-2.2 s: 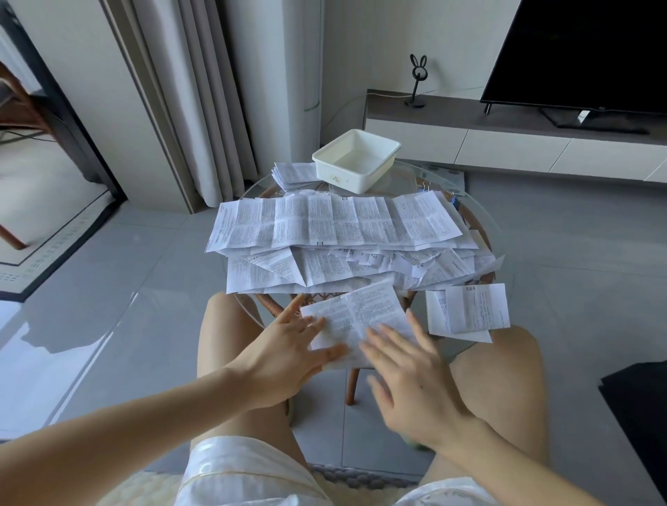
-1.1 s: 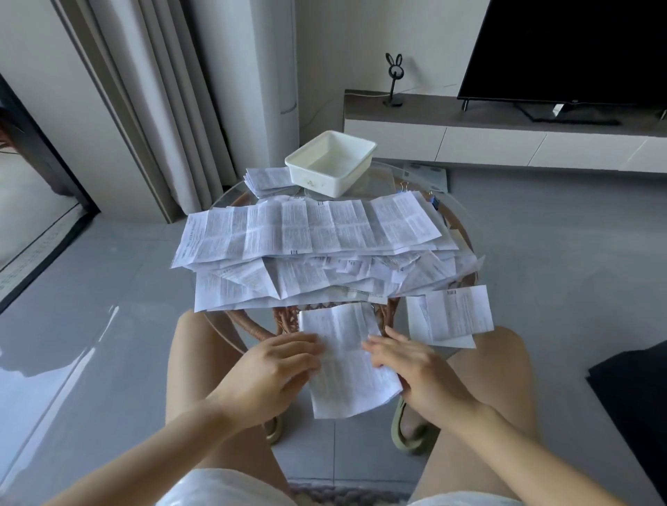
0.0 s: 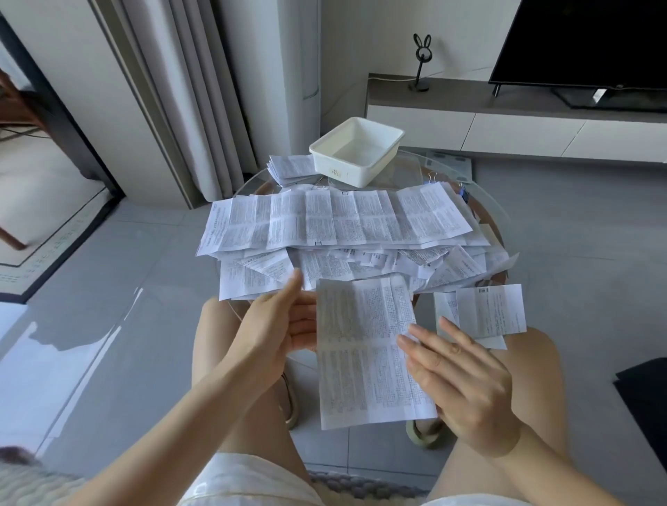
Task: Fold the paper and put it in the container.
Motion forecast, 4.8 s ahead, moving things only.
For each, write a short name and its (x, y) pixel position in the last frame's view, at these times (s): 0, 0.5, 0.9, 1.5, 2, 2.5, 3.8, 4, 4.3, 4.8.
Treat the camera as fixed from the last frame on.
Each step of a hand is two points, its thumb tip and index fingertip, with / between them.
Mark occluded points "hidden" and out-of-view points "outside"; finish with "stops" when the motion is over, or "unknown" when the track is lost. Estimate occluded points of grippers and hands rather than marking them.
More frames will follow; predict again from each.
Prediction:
printed paper leaflet: (370, 349) (373, 331) (376, 327) (370, 363) (367, 339) (366, 334) (374, 336) stops
left hand: (304, 272)/(331, 304) (344, 297)/(337, 297) (338, 292)/(333, 281) (329, 353)/(346, 364) (341, 352)/(335, 359) (336, 332)/(324, 332) (352, 337)/(368, 337) (335, 343)/(369, 325) (366, 343)/(374, 321) (364, 342)/(376, 321)
right hand: (411, 352)/(402, 351) (410, 292)/(402, 284) (399, 290)/(405, 294) (425, 326)/(408, 300) (399, 360)/(391, 359) (401, 331)/(407, 350) (399, 348)/(409, 356) (402, 347)/(413, 357) (401, 347)/(412, 355) (393, 340)/(410, 304)

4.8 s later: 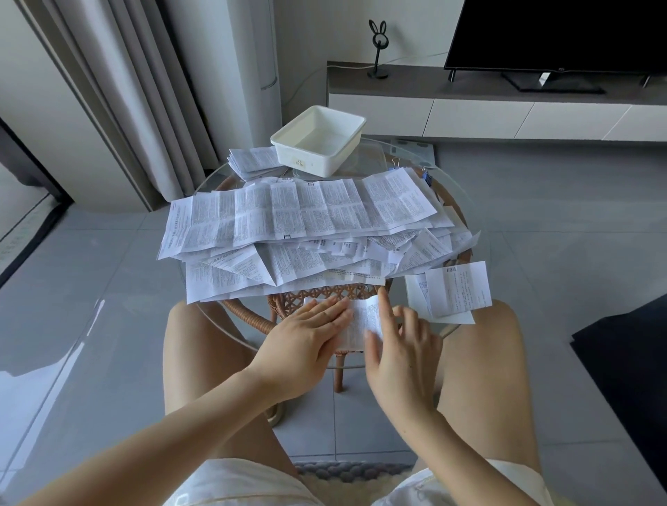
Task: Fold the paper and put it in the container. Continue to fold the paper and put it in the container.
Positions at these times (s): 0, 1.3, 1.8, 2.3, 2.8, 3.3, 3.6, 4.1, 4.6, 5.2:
printed paper leaflet: (352, 324) (352, 323) (349, 324) (340, 332) (331, 280) (249, 120) (251, 130) (260, 148) (251, 149) (252, 156)
printed paper leaflet: (299, 209) (299, 209) (299, 209) (299, 209) (299, 209) (299, 209) (299, 209) (299, 209) (299, 209) (277, 212)
white plastic container: (318, 141) (318, 141) (318, 141) (318, 141) (318, 141) (318, 141) (317, 128) (323, 109) (306, 118) (305, 127)
left hand: (340, 331)/(351, 309) (327, 337)/(350, 316) (296, 333)/(348, 324) (291, 360)/(337, 338) (287, 279)/(293, 292) (220, 140)/(217, 123) (230, 148)/(226, 142) (230, 161)/(227, 154) (222, 157)/(216, 146) (169, 166)/(189, 164)
right hand: (368, 326)/(382, 289) (381, 338)/(383, 319) (387, 322)/(372, 284) (378, 386)/(377, 342) (395, 282)/(379, 285) (326, 158)/(329, 133) (296, 155)/(308, 137) (324, 122)/(323, 127) (301, 160)/(303, 148) (296, 246)/(295, 242)

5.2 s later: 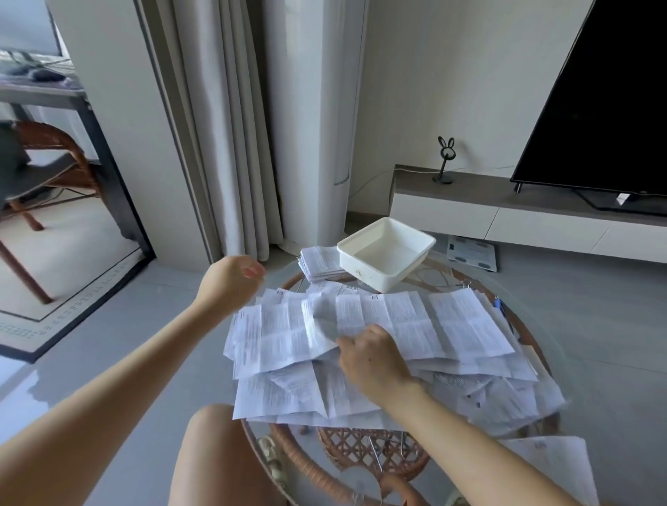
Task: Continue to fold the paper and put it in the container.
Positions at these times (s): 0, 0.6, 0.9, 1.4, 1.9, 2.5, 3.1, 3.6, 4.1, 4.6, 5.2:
printed paper leaflet: (339, 326) (444, 280) (420, 381) (427, 467) (386, 449) (423, 451) (403, 430) (405, 432) (401, 431) stops
left hand: (250, 272)/(267, 271) (346, 271)/(349, 258) (346, 332)/(361, 271) (353, 446)/(387, 429) (336, 451)/(367, 447) (342, 487)/(353, 442) (332, 406)/(334, 409) (417, 444)/(395, 379) (405, 441)/(381, 403) (410, 454)/(389, 385) (421, 488)/(415, 407)
right hand: (352, 367)/(353, 366) (494, 252)/(482, 254) (473, 322)/(470, 327) (433, 399)/(431, 402) (481, 398)/(458, 368) (463, 423)/(466, 443) (426, 371)/(441, 389) (422, 370)/(430, 390) (421, 372)/(430, 392) (421, 369)/(430, 391) outside/(414, 476)

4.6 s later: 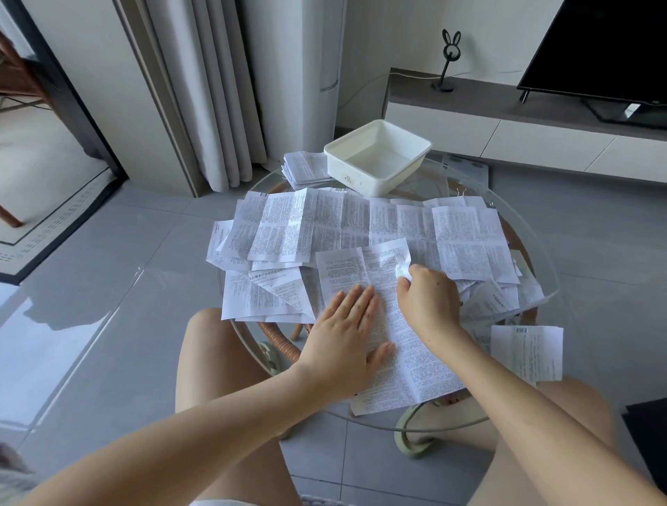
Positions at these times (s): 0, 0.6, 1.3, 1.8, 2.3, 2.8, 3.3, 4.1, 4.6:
printed paper leaflet: (388, 326) (388, 325) (381, 315) (380, 317) (383, 326) (376, 365) (372, 381) (386, 353) (391, 358)
left hand: (396, 341)/(378, 286) (405, 369)/(402, 305) (400, 392)/(409, 358) (387, 407)/(408, 384) (365, 416)/(388, 402) (352, 443)/(374, 446) (321, 397)/(337, 386) (320, 374)/(314, 390) (391, 356)/(393, 330)
right hand: (410, 271)/(418, 289) (406, 386)/(399, 361) (425, 399)/(412, 374) (425, 403)/(413, 373) (449, 412)/(449, 380) (423, 448)/(415, 436) (434, 436)/(444, 440) (425, 325)/(434, 339) (416, 319)/(438, 335)

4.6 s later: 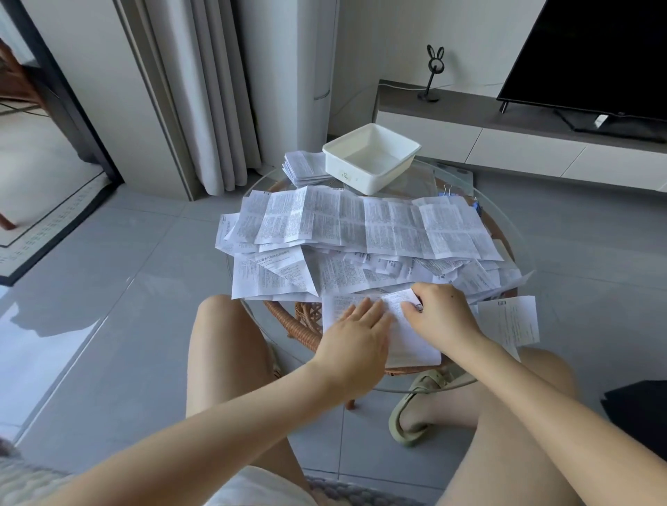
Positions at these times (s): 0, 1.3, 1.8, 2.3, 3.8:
printed paper leaflet: (386, 330) (385, 330) (383, 322) (384, 327) (373, 338)
left hand: (386, 324)/(387, 306) (380, 332)/(375, 318) (400, 352)/(388, 301) (398, 354)/(392, 304) (357, 359)/(342, 364)
right hand: (408, 296)/(427, 306) (406, 299)/(425, 310) (401, 346)/(399, 324) (423, 364)/(404, 334) (433, 381)/(403, 347)

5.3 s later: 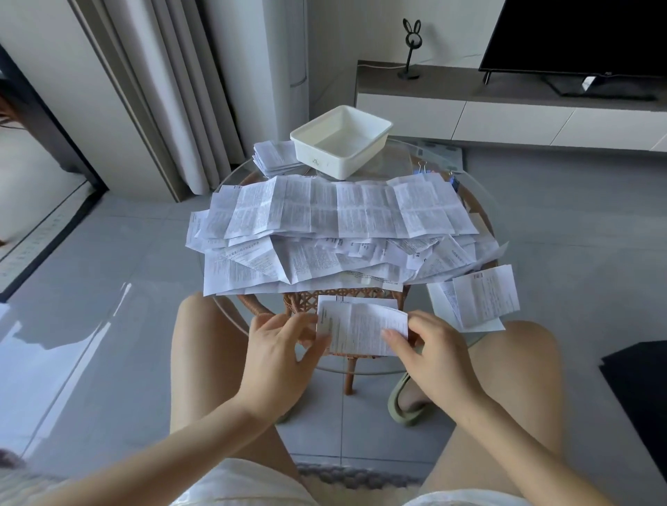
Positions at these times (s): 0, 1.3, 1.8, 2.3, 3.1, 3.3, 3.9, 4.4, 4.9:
printed paper leaflet: (361, 327) (355, 321) (361, 322) (368, 321) (363, 334) (356, 347) (317, 199) (260, 102) (276, 134)
left hand: (327, 330)/(320, 325) (321, 324)/(323, 323) (318, 339)/(354, 318) (352, 332)/(356, 321) (339, 346)/(356, 323) (341, 372)/(345, 344) (308, 173)/(301, 176) (242, 120)/(241, 121) (263, 158)/(268, 163)
right hand: (386, 327)/(403, 343) (384, 309)/(403, 327) (388, 305)/(405, 324) (378, 334)/(398, 290) (372, 368)/(387, 338) (397, 359)/(383, 357) (354, 171)/(353, 185) (310, 113)/(322, 123) (329, 149)/(332, 157)

